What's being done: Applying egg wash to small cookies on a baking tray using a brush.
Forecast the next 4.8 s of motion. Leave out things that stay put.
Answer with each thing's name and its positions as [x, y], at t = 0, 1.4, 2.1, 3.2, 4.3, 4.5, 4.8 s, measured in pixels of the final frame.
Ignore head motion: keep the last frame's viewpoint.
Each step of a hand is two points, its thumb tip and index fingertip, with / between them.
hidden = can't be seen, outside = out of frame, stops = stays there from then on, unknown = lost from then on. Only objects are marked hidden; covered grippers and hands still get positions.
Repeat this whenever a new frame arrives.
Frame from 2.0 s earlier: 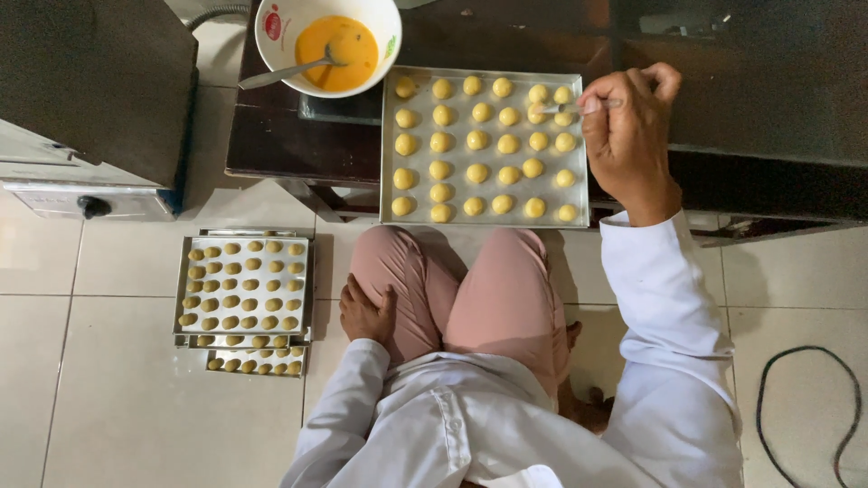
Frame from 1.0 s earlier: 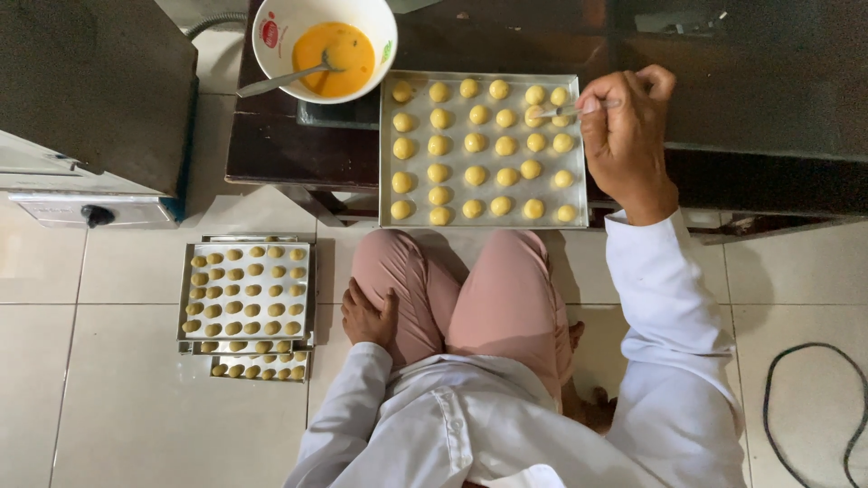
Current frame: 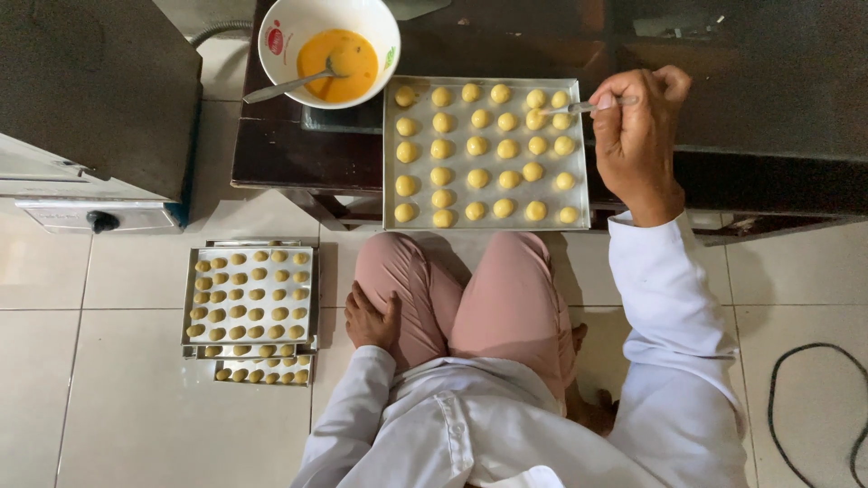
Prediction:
small pastry brush: [580, 107] [374, 44] [502, 28] [574, 93] [574, 88] [580, 84] [571, 87]
right hand: [606, 96]/[598, 101] [369, 27]/[373, 30] outside/[539, 7] [586, 92]/[588, 94] [593, 79]/[585, 85] [600, 79]/[591, 83] [589, 82]/[579, 85]

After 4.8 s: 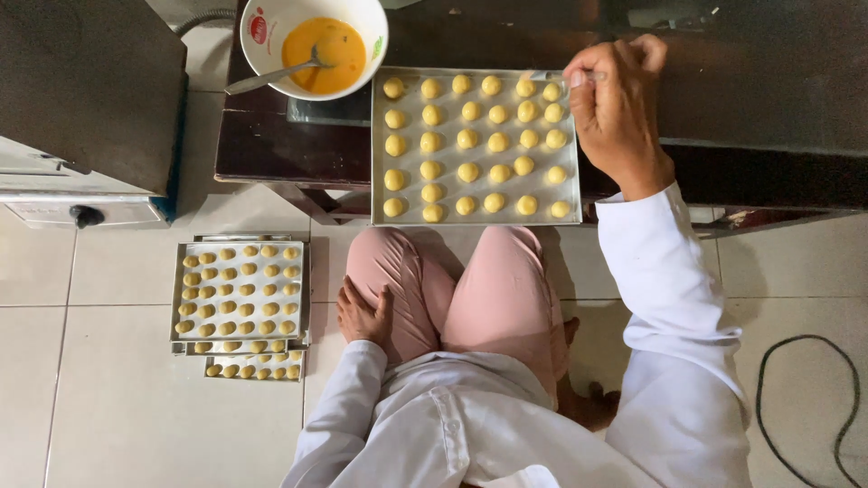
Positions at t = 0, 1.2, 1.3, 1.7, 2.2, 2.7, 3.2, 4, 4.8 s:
small pastry brush: [564, 76] [571, 76] [569, 77] [563, 77] [565, 70] [567, 70] [461, 20] [426, 19] [588, 91]
right hand: [582, 71]/[573, 74] [594, 69]/[587, 66] [590, 66]/[583, 68] [585, 67]/[573, 70] [590, 62]/[580, 61] [591, 62]/[582, 64] [500, 7]/outside outside [611, 91]/[605, 87]

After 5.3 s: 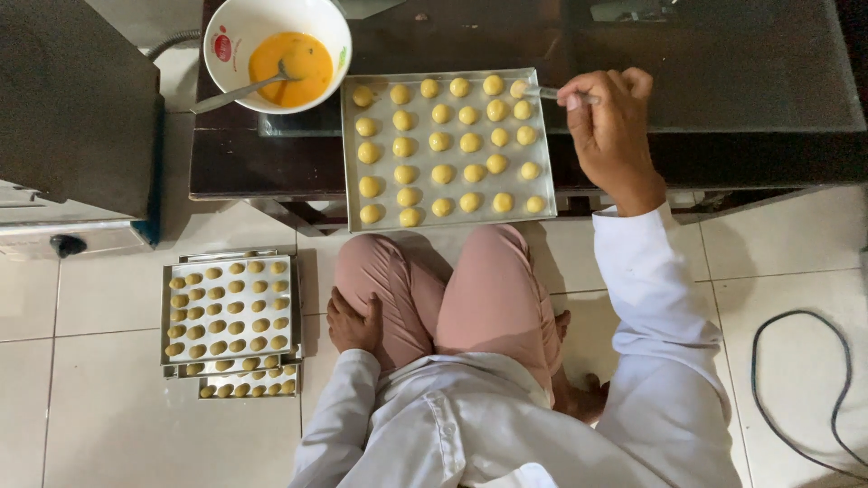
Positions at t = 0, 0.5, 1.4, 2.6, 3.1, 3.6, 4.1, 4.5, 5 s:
small pastry brush: [553, 94] [555, 82] [561, 80] [556, 76] [562, 76] [549, 74] [561, 76] stops
right hand: [570, 95]/[563, 97] [581, 74]/[570, 75] [589, 69]/[579, 67] [577, 61]/[568, 65] [590, 64]/[579, 64] [570, 65]/[560, 70] [589, 68]/[578, 70] [590, 62]/[579, 60] [582, 61]/[576, 60]

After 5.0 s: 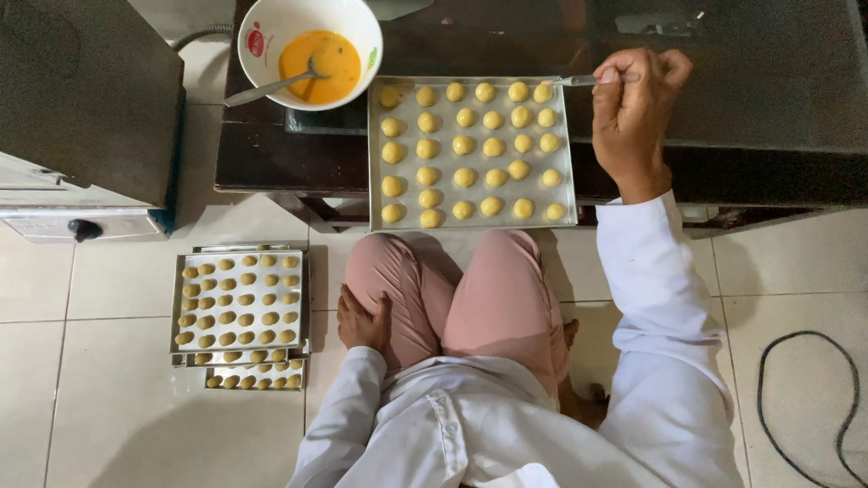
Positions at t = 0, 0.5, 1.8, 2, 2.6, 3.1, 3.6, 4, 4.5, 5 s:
small pastry brush: [586, 80] [585, 88] [404, 37] [428, 43] [607, 103] [585, 126] [589, 115] [579, 114] [585, 117] [587, 114]
right hand: [609, 72]/[603, 71] [612, 80]/[602, 79] [428, 3]/[433, 13] [461, 4]/[458, 13] [649, 99]/[636, 92] [603, 130]/[596, 133] [616, 116]/[605, 115] [600, 110]/[594, 113] [609, 114]/[600, 115] [607, 112]/[598, 117]

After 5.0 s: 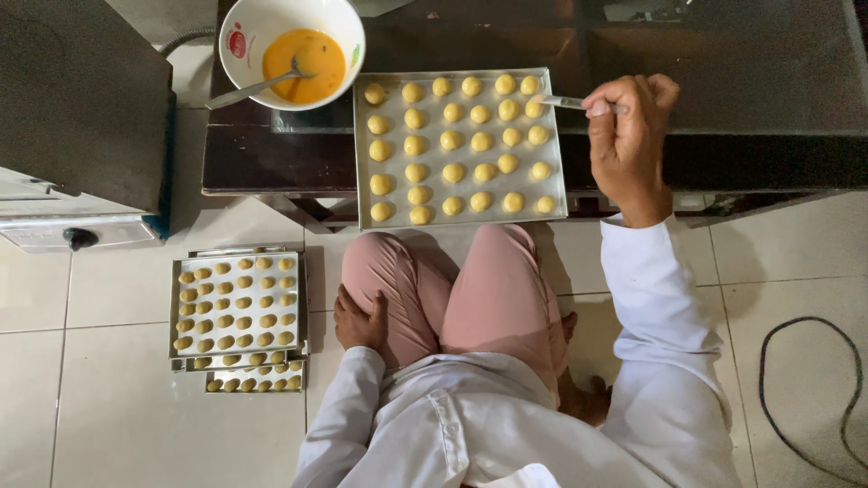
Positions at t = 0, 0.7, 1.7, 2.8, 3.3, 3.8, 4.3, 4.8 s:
small pastry brush: [576, 103] [583, 121] [580, 123] [352, 62] [392, 41] [486, 50] [598, 135] [587, 140]
left hand: [381, 296]/[340, 287] [320, 237]/[338, 226] [360, 226]/[370, 216] [366, 226]/[376, 216] [364, 223]/[375, 214] [361, 222]/[373, 211] [345, 241]/[362, 235] [368, 305]/[348, 315]
right hand: [597, 100]/[588, 106] [609, 121]/[599, 122] [605, 118]/[595, 128] [366, 52]/[360, 45] [413, 0]/[413, 16] [542, 21]/[528, 39] [630, 141]/[620, 136] [602, 143]/[599, 149]

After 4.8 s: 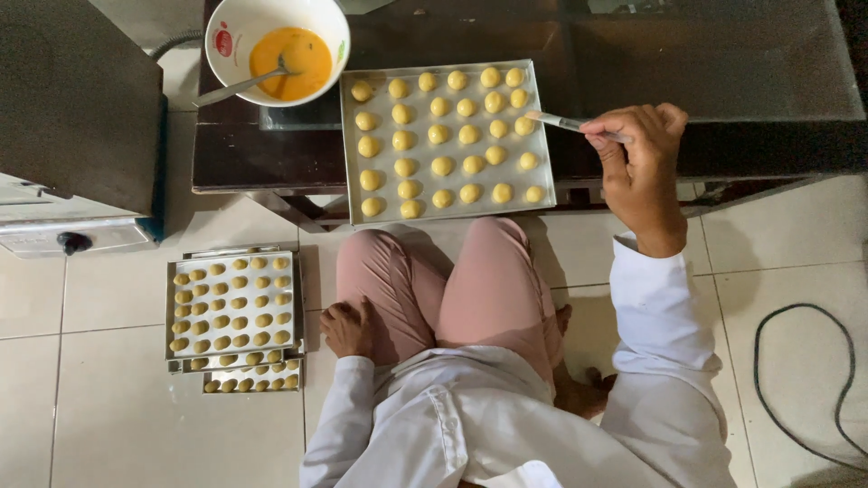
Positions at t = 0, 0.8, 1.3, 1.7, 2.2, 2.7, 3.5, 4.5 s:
left hand: [365, 299]/[345, 309] [390, 299]/[338, 295] stops

